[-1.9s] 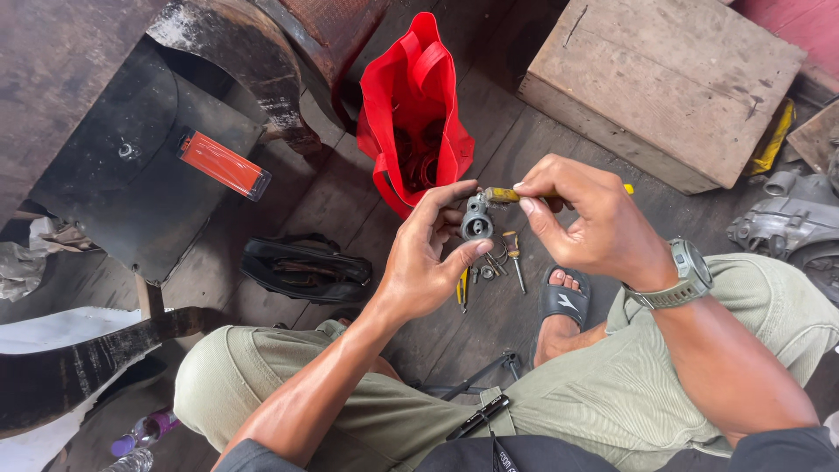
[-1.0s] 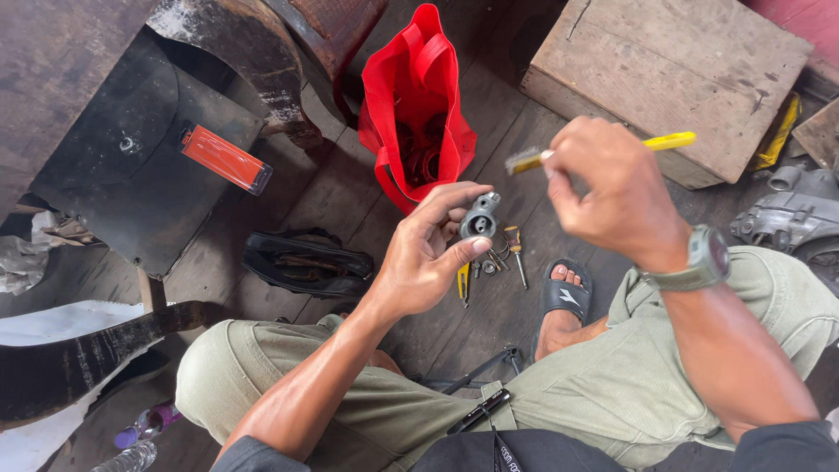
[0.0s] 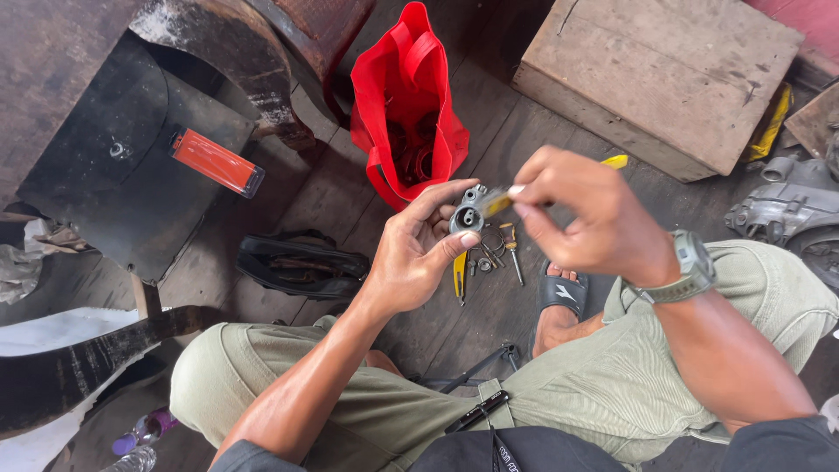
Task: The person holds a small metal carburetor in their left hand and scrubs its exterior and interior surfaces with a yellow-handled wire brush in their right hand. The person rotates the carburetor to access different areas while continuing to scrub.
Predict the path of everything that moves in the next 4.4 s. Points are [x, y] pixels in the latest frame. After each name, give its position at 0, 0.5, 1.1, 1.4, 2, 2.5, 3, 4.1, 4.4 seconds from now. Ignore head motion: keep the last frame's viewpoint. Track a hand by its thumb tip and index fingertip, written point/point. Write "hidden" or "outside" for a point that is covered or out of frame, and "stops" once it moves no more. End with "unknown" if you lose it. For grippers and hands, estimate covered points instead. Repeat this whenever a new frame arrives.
yellow-handled wire brush: [551, 182] [550, 183] [557, 177] [563, 177] [565, 172] [560, 178] stops
left hand: [475, 237]/[470, 186] [480, 238]/[468, 185] [477, 235]/[465, 181] [480, 235]/[467, 178] [480, 235]/[468, 178] [474, 233]/[468, 171] stops
right hand: [522, 191]/[531, 201] [520, 192]/[526, 201] [511, 201]/[506, 204] [509, 201]/[508, 209] [510, 205]/[506, 205] [508, 205]/[504, 203] [505, 204]/[500, 204] [513, 200]/[507, 205] [516, 192]/[514, 199]

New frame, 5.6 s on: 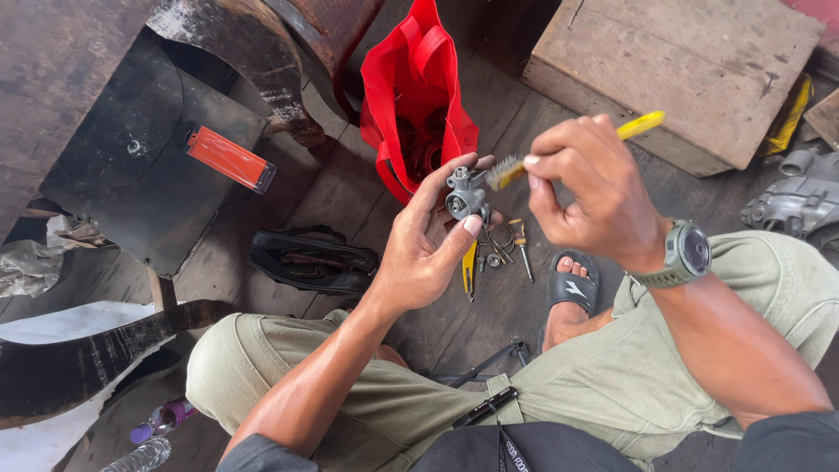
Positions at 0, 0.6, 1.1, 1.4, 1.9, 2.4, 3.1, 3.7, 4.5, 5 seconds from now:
small metal carburetor: [467, 195] [471, 200] [479, 204] [479, 206] [474, 203] [463, 192] [453, 185] stops
yellow-handled wire brush: [574, 148] [571, 154] [555, 165] [552, 181] [561, 205] [571, 170] [577, 166] [587, 161] stops
left hand: [478, 219]/[474, 154] [483, 224]/[479, 161] [486, 228]/[485, 166] [488, 230]/[489, 166] [484, 225]/[483, 162] [472, 211]/[470, 155] [464, 205]/[459, 148] stops
right hand: [532, 169]/[527, 173] [528, 175]/[524, 182] [519, 183]/[515, 185] [528, 165]/[529, 191] [547, 130]/[535, 193] [563, 104]/[516, 129] [577, 98]/[522, 115] [584, 96]/[530, 116] [586, 94]/[531, 108] [585, 95]/[528, 107]

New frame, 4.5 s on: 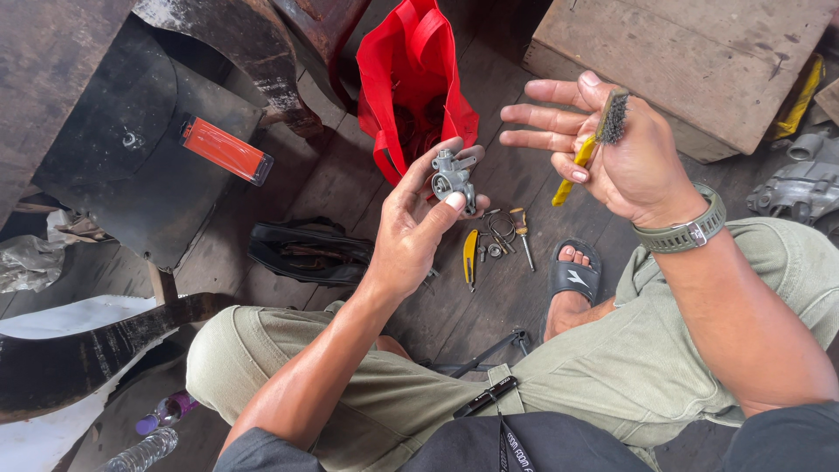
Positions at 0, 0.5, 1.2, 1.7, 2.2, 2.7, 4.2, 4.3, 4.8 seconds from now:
yellow-handled wire brush: [586, 149] [587, 149] [584, 147] [573, 150] [559, 157] [546, 173] [592, 137] [579, 142] [570, 150]
right hand: [583, 78]/[527, 95] [582, 80]/[524, 93] [518, 144]/[544, 160] [521, 153]/[549, 166] [515, 163]/[545, 179] [511, 168]/[561, 195] [497, 158]/[543, 175] [492, 165]/[528, 175] [489, 174]/[523, 183]

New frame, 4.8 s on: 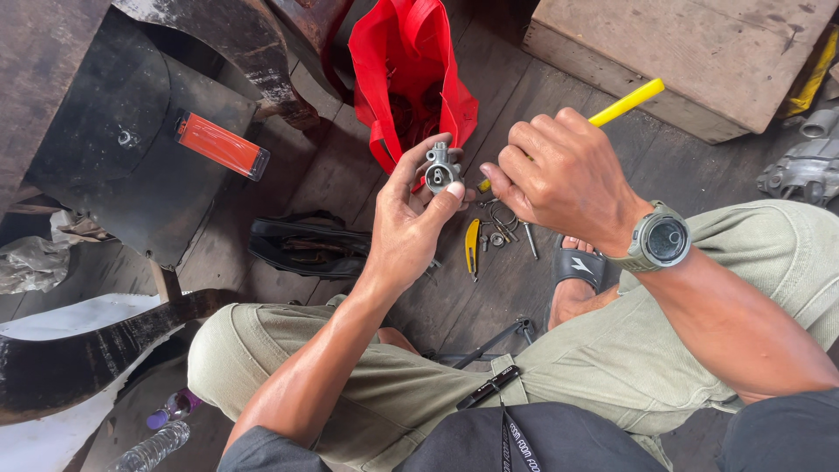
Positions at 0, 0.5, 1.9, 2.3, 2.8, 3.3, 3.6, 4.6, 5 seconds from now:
small metal carburetor: [440, 169] [443, 171] [461, 177] [458, 175] [469, 184] [453, 170] stops
yellow-handled wire brush: [570, 136] [587, 130] [582, 115] [567, 133] [567, 128] [569, 134] [560, 166] [585, 152] [571, 145]
left hand: [458, 188]/[446, 135] [449, 177]/[456, 142] [480, 197]/[470, 148] [478, 197]/[469, 146] [486, 204]/[476, 152] [472, 192]/[461, 140] [470, 191]/[460, 147] [470, 187]/[459, 144] [474, 187]/[461, 140]
right hand: [486, 163]/[521, 172] [493, 154]/[533, 170] [499, 140]/[540, 148] [495, 157]/[534, 161] [496, 150]/[532, 158] [515, 137]/[546, 154] [564, 69]/[564, 159] [580, 60]/[543, 140] [570, 73]/[521, 107]

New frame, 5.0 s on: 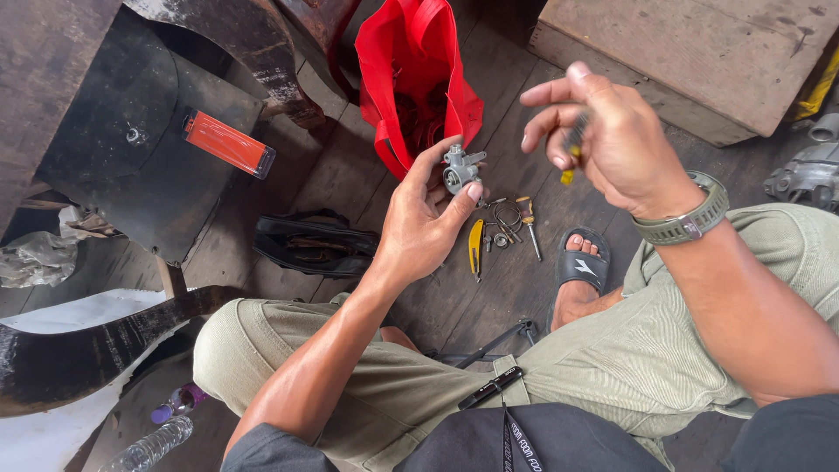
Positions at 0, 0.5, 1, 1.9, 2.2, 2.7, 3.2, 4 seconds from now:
yellow-handled wire brush: [574, 147] [519, 165] [552, 138] [541, 147] [538, 148] [562, 134] [576, 133] [555, 139]
left hand: [477, 188]/[465, 141] [482, 194]/[472, 141] [476, 196]/[470, 143] [473, 190]/[466, 141] [471, 190]/[464, 140] [470, 189]/[464, 137] [465, 182]/[458, 130] [461, 176]/[458, 131]
right hand: [574, 75]/[525, 109] [513, 167]/[515, 156] [518, 151]/[530, 149] [506, 157]/[519, 162] [502, 159]/[515, 164] [520, 144]/[537, 152] [524, 136]/[532, 144] [511, 140]/[521, 147]

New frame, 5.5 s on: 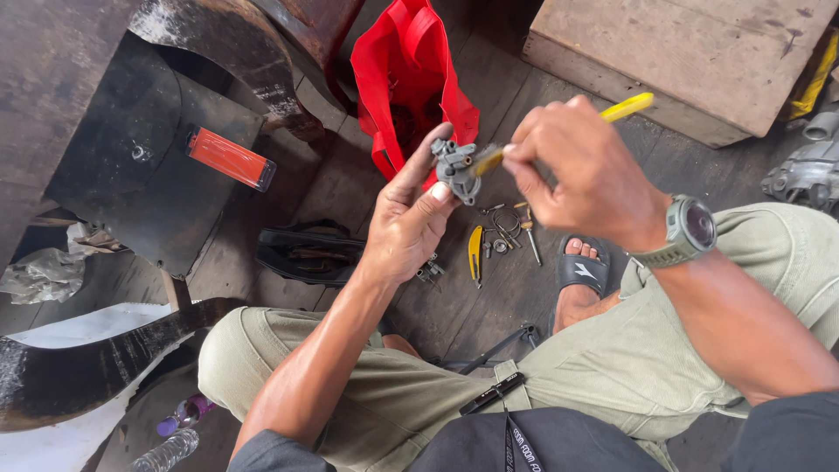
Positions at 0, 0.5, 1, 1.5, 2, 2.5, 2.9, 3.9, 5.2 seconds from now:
small metal carburetor: [455, 170] [454, 174] [447, 167] [449, 167] [453, 175] [457, 180] [457, 180] [458, 189] [455, 187]
yellow-handled wire brush: [560, 135] [551, 161] [549, 173] [553, 174] [574, 155] [548, 174] [543, 178] [547, 150] [540, 185]
left hand: [451, 188]/[443, 133] [446, 189]/[438, 134] [441, 188]/[433, 134] [438, 188]/[430, 135] [445, 193]/[437, 142] [446, 195]/[448, 143] [449, 195]/[445, 142] [442, 203]/[460, 143] [457, 207]/[438, 155]
right hand: [507, 165]/[515, 174] [501, 180]/[514, 190] [505, 185]/[517, 193] [504, 191]/[513, 195] [520, 158]/[526, 166] [498, 192]/[510, 202] [496, 188]/[510, 197] [539, 156]/[559, 150] [499, 190]/[514, 204]

